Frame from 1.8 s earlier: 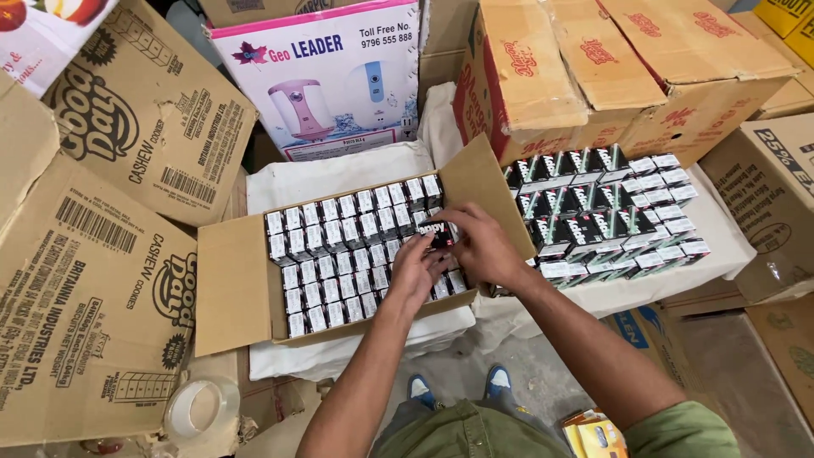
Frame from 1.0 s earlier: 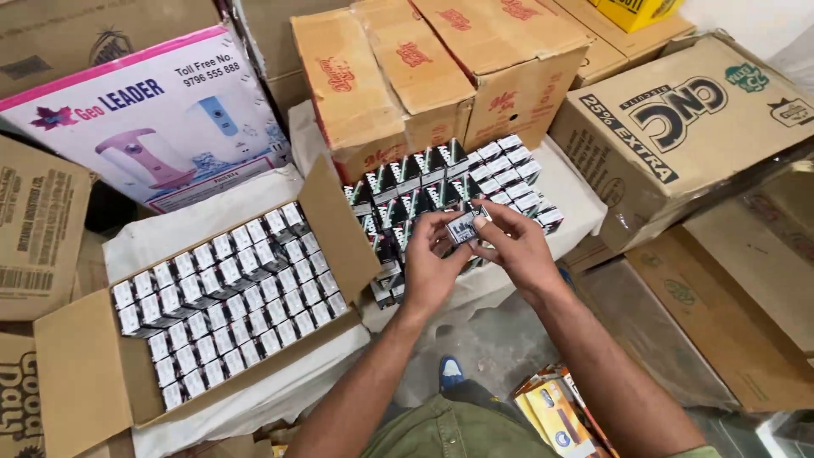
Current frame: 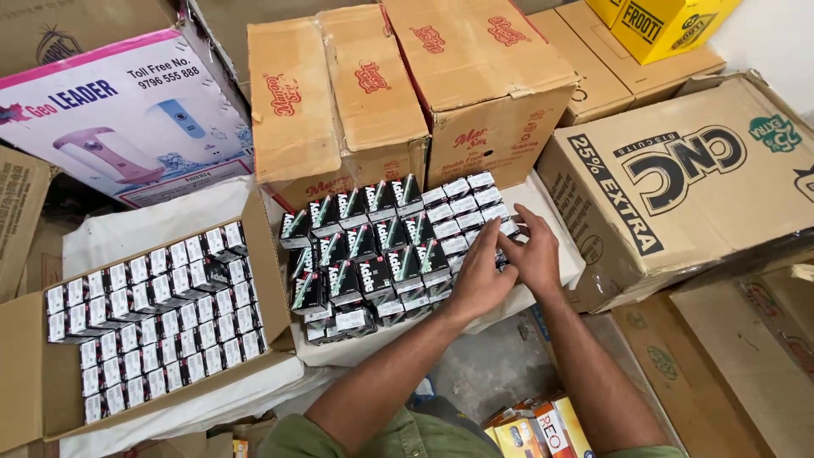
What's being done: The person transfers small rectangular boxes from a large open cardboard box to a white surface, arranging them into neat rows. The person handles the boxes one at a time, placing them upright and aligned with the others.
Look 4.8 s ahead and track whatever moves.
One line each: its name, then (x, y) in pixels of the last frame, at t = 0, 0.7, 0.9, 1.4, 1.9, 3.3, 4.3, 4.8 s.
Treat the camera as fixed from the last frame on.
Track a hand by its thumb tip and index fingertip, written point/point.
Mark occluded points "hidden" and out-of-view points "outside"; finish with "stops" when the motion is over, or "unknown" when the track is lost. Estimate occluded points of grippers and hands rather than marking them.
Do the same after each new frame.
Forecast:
small black and white Addy box: (198, 275) (198, 275) (198, 275) (198, 275) (198, 275) (186, 276) (178, 299) (172, 317)
left hand: (513, 271)/(499, 219) (503, 277)/(500, 230) (500, 277)/(501, 228) (452, 283)/(458, 229) (284, 317)/(285, 263) (181, 330)/(179, 299) (173, 326)/(176, 300) (169, 333)/(188, 310)
right hand: (498, 235)/(520, 206) (506, 247)/(516, 218) (513, 249)/(520, 218) (457, 247)/(455, 217) (285, 289)/(283, 254) (193, 299)/(184, 266) (199, 313)/(182, 281) (186, 342)/(181, 293)

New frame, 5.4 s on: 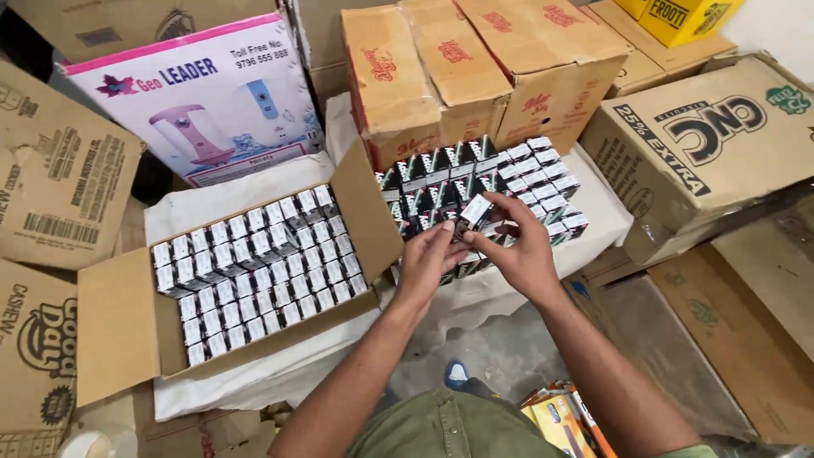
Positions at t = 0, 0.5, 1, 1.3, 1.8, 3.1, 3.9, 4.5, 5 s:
small black and white Addy box: (474, 212) (562, 227) (582, 191) (571, 191) stops
small black and white Addy box: (279, 235) (279, 235) (279, 235) (279, 235) (279, 235) (279, 235) (274, 234) (279, 241) (310, 241)
left hand: (453, 225)/(457, 219) (559, 239)/(539, 232) (591, 239)/(583, 197) (575, 256)/(570, 207) (584, 248)/(575, 206) (308, 280)/(313, 265) (266, 264)/(259, 255) (265, 263)/(264, 256) (288, 246)/(301, 240)
right hand: (466, 238)/(484, 195) (555, 240)/(577, 215) (580, 201)/(600, 184) (585, 201)/(589, 189) (574, 212)/(583, 198) (321, 290)/(308, 266) (275, 257)/(266, 227) (280, 257)/(280, 233) (307, 258)/(302, 206)

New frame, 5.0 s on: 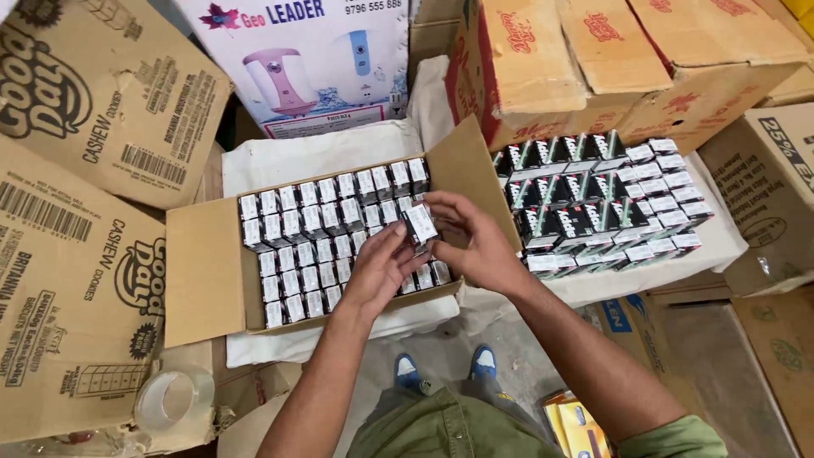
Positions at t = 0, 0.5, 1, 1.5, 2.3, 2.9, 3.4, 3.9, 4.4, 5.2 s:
small black and white Addy box: (420, 225) (593, 254) (662, 262) (659, 249) (662, 257) (655, 247) (653, 245) stops
left hand: (401, 228)/(410, 222) (586, 262)/(582, 246) (662, 289)/(640, 271) (658, 279)/(623, 257) (658, 265)/(633, 265) (643, 270)/(627, 255) (638, 271)/(623, 254) (636, 272)/(619, 252) (642, 276)/(620, 257) (605, 279)/(613, 269)
right hand: (427, 248)/(429, 189) (621, 259)/(607, 224) (685, 288)/(690, 256) (667, 266)/(686, 239) (691, 258)/(687, 237) (662, 263)/(680, 240) (657, 259)/(678, 239) (653, 258)/(675, 239) (653, 259)/(673, 242) (623, 268)/(625, 253)

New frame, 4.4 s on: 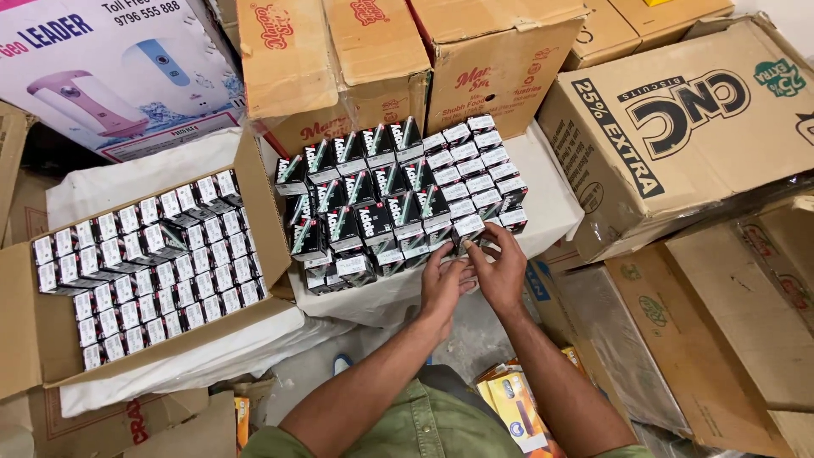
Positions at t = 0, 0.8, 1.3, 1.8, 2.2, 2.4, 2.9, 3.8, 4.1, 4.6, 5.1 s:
small black and white Addy box: (154, 238) (154, 238) (154, 238) (146, 240) (159, 253) (153, 251) (225, 254) (509, 240) (494, 219) stops
left hand: (461, 263)/(449, 244) (367, 283)/(375, 272) (180, 309)/(183, 298) (93, 279)/(132, 270) (128, 268)/(160, 263) (144, 271)/(166, 268) (197, 268)/(220, 275) (484, 265)/(496, 270) (487, 260)/(483, 245) (469, 238)/(480, 243) (479, 250)/(482, 245)
right hand: (467, 245)/(485, 225) (382, 270)/(375, 255) (189, 307)/(168, 286) (139, 264)/(131, 233) (148, 273)/(141, 242) (140, 273)/(136, 237) (177, 297)/(184, 231) (493, 259)/(522, 226) (486, 240)/(511, 205) stops

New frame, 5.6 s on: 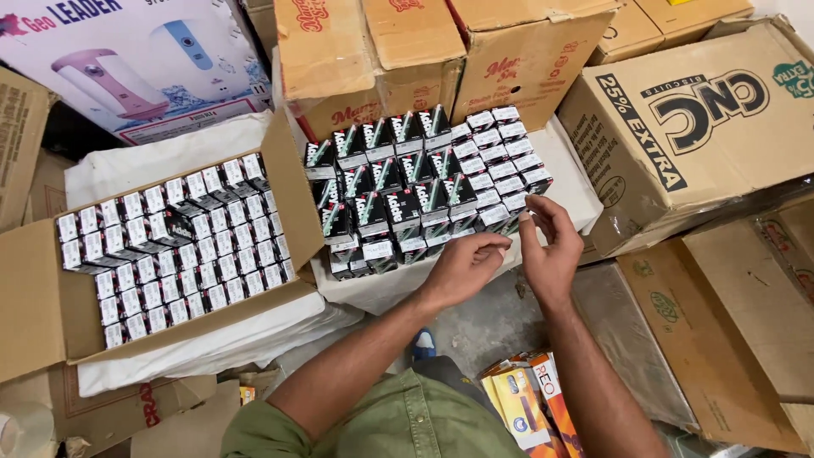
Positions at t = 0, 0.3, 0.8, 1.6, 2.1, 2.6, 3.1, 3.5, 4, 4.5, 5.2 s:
small black and white Addy box: (158, 226) (158, 226) (158, 226) (158, 225) (156, 238) (213, 216) (396, 207) (529, 219) (549, 196) (539, 191) (537, 191)
left hand: (500, 251)/(511, 238) (418, 262)/(434, 248) (213, 272)/(222, 260) (110, 245)/(151, 245) (113, 254)/(145, 253) (183, 229)/(198, 234) (372, 214)/(382, 213) (497, 229)/(496, 221) (561, 233)/(541, 223) (532, 236)/(523, 225) (495, 251)/(510, 216)
right hand: (526, 215)/(534, 196) (439, 224)/(439, 201) (193, 282)/(174, 267) (163, 248)/(150, 208) (153, 259)/(153, 225) (196, 249)/(206, 206) (372, 243)/(410, 212) (511, 243)/(546, 205) (540, 211)/(562, 184) (537, 211)/(555, 180) (525, 202)/(538, 168)

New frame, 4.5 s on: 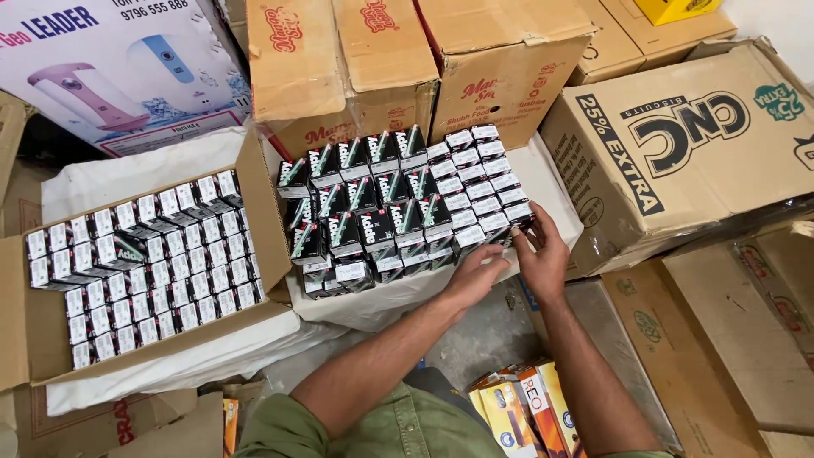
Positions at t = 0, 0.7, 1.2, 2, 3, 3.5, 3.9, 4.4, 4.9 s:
small black and white Addy box: (106, 249) (106, 249) (106, 249) (106, 249) (134, 254) (151, 235) (247, 235) (351, 222) (308, 211)
left hand: (508, 260)/(502, 246) (464, 281)/(480, 244) (267, 265)/(271, 213) (92, 309)/(90, 282) (98, 286)/(99, 266) (137, 265)/(119, 246) (211, 246)/(224, 230) (324, 259)/(319, 230) (313, 249)/(273, 219)
right hand: (515, 234)/(533, 203) (496, 230)/(508, 196) (289, 253)/(273, 213) (133, 303)/(115, 278) (106, 274)/(103, 236) (90, 268)/(118, 218) (207, 276)/(224, 207) (348, 250)/(359, 197) (303, 234)/(310, 193)

